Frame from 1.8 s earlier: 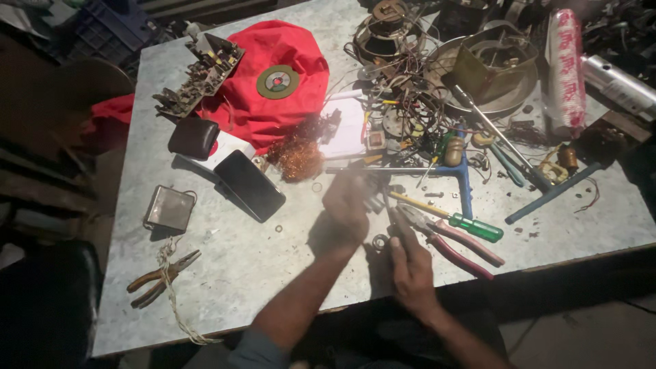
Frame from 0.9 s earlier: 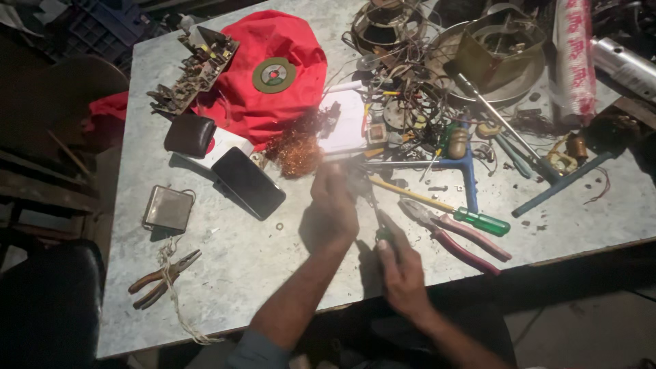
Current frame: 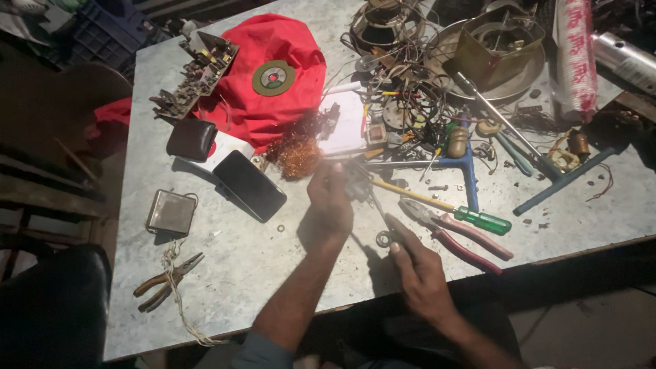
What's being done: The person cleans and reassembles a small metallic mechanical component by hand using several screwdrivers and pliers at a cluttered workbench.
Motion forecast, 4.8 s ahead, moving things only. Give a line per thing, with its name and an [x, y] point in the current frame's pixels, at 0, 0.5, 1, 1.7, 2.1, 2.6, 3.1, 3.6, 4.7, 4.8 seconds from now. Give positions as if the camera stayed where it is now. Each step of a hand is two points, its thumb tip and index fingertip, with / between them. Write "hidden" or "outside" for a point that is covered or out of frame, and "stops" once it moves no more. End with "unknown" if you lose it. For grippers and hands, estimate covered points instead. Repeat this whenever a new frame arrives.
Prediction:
small grey metal mechanical component: [357, 182] [358, 182] [352, 179] [344, 169] [348, 169] [346, 173] [343, 167] [348, 181] stops
green-handled screwdriver with short steel shaft: [388, 225] [389, 226] [378, 222] [401, 218] [385, 211] [385, 209] [386, 213] [390, 219] [398, 223] [399, 223]
left hand: [337, 164]/[352, 166] [337, 166]/[352, 167] [332, 167]/[342, 162] [344, 173]/[343, 158] [326, 155]/[345, 148] [328, 156]/[347, 151] [346, 167]/[344, 145] [354, 182]/[355, 158] [369, 181]/[343, 147] [377, 185]/[351, 149]
right hand: [395, 247]/[391, 217] [394, 246]/[390, 215] [380, 243]/[379, 215] [406, 239]/[405, 210] [391, 229]/[386, 199] [389, 226]/[384, 195] [392, 232]/[387, 207] [394, 235]/[387, 206] [405, 246]/[400, 215] [408, 247]/[402, 216]

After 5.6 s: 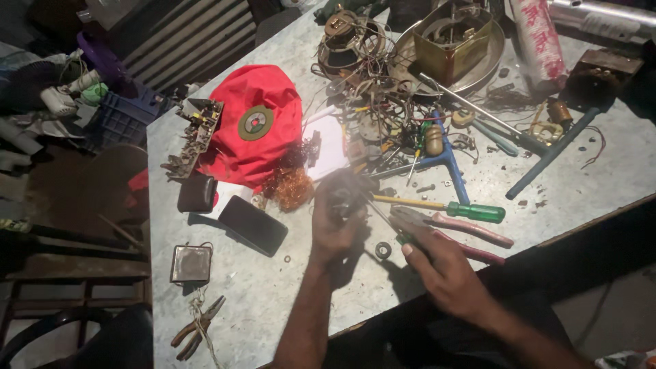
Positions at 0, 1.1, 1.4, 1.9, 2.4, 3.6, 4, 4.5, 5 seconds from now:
small grey metal mechanical component: [344, 199] [340, 207] [343, 207] [342, 206] [340, 203] [341, 208] [344, 210] [359, 214] [351, 214]
green-handled screwdriver with short steel shaft: [396, 229] [396, 229] [395, 228] [390, 231] [379, 227] [400, 234] [398, 233] [413, 228] [407, 235]
left hand: [361, 216]/[346, 176] [362, 213]/[345, 178] [361, 208]/[347, 190] [353, 198]/[330, 181] [348, 196]/[326, 182] [366, 209]/[349, 200] [363, 207]/[353, 200] [374, 211]/[367, 195] [366, 212]/[357, 201]
right hand: [406, 249]/[394, 217] [412, 253]/[391, 217] [409, 250]/[393, 219] [399, 247]/[388, 216] [386, 243]/[378, 216] [416, 256]/[399, 227] [412, 258]/[398, 227] [430, 250]/[414, 221] [423, 260]/[406, 230]

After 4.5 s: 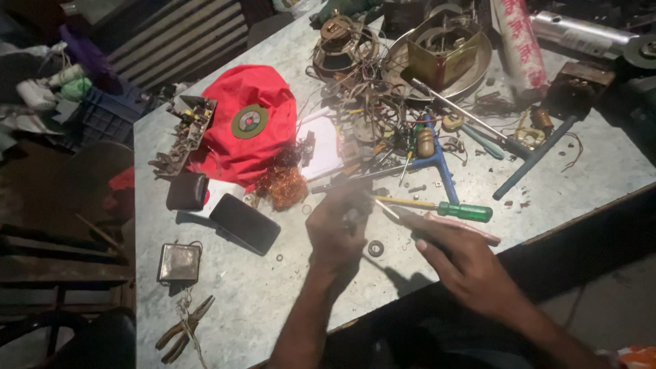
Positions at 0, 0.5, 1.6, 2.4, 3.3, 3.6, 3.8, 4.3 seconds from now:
small grey metal mechanical component: [354, 210] [346, 210] [342, 209] [351, 206] [344, 207] [316, 201] [323, 198] [347, 206]
green-handled screwdriver with short steel shaft: [405, 224] [399, 231] [416, 203] [388, 230] [368, 213] [419, 215] [417, 222] [414, 215]
left hand: [368, 208]/[362, 191] [360, 209]/[352, 197] [365, 204]/[344, 195] [358, 205]/[351, 192] [354, 201]/[340, 191] [344, 202]/[319, 193] [344, 203]/[326, 191] [365, 222]/[353, 188]
right hand: [420, 246]/[406, 218] [414, 255]/[399, 227] [408, 229]/[410, 201] [394, 251]/[383, 218] [372, 234]/[369, 204] [420, 234]/[419, 210] [426, 235]/[426, 214] [410, 226]/[404, 197]

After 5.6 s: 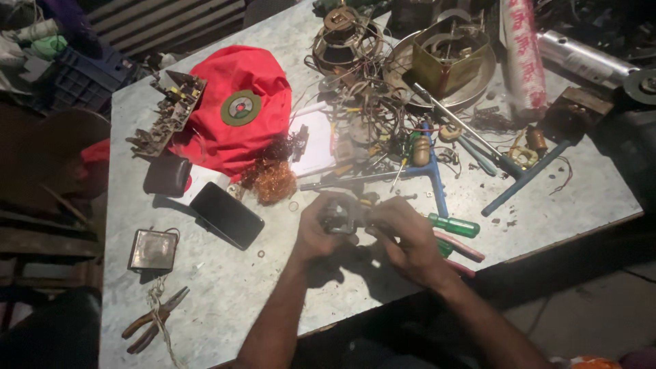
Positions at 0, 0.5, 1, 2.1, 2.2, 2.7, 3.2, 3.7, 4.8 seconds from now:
small grey metal mechanical component: [340, 216] [305, 192] [295, 193] [325, 190] [326, 191] [323, 191] [317, 194] [328, 198] [303, 277]
left hand: [357, 236]/[351, 201] [322, 203]/[319, 184] [265, 188]/[293, 180] [310, 184]/[326, 170] [313, 188]/[328, 168] [304, 184]/[325, 170] [296, 184]/[320, 171] [318, 181]/[340, 174] [272, 265]/[302, 272]
right hand: [372, 230]/[370, 219] [399, 203]/[400, 195] [361, 204]/[361, 197] [460, 213]/[459, 199] [464, 213]/[463, 202] [474, 208]/[473, 202] [472, 211]/[471, 204] [472, 210]/[471, 205] [465, 217]/[464, 215]

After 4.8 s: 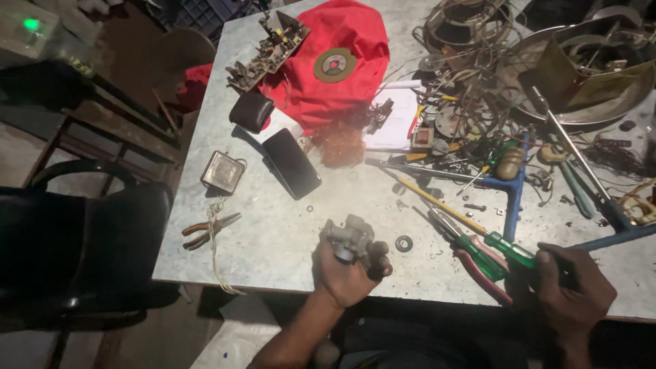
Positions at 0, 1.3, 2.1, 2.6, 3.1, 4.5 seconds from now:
small grey metal mechanical component: [352, 241] [365, 247] [358, 240] [356, 243] [362, 242] [371, 264]
green-handled screwdriver with short steel shaft: [461, 240] [461, 240] [458, 236] [421, 274] [438, 276] [423, 295]
left hand: [328, 219]/[354, 236] [348, 225]/[376, 231] [334, 218]/[370, 220] [342, 238]/[370, 220] [352, 259]/[369, 226] [384, 279]/[380, 243]
right hand: [547, 254]/[546, 252] [541, 254]/[544, 252] [477, 252]/[488, 243] [438, 292]/[441, 273] [435, 298]/[433, 273] [445, 341]/[426, 292]

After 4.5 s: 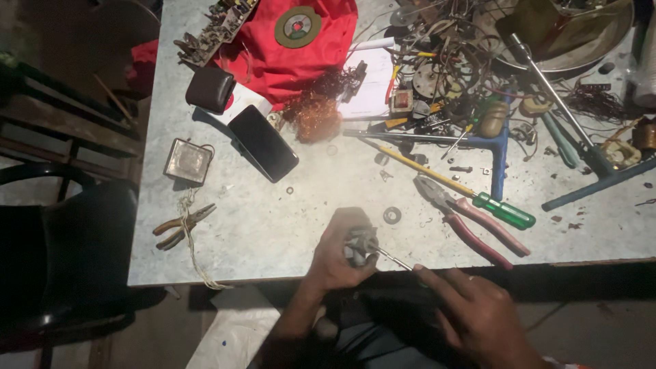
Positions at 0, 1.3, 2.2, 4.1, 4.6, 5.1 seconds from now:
small grey metal mechanical component: [359, 245] [361, 231] [357, 240] hidden hidden [373, 164]
green-handled screwdriver with short steel shaft: [418, 274] [427, 272] [428, 274] hidden hidden [437, 230]
left hand: [374, 257]/[365, 222] [380, 240]/[370, 207] [374, 239]/[366, 224] unknown
right hand: [441, 312]/[419, 267] [446, 295]/[435, 264] [433, 291]/[431, 264] [501, 284]/[494, 269] [458, 272]/[448, 255] [444, 255]/[445, 235]

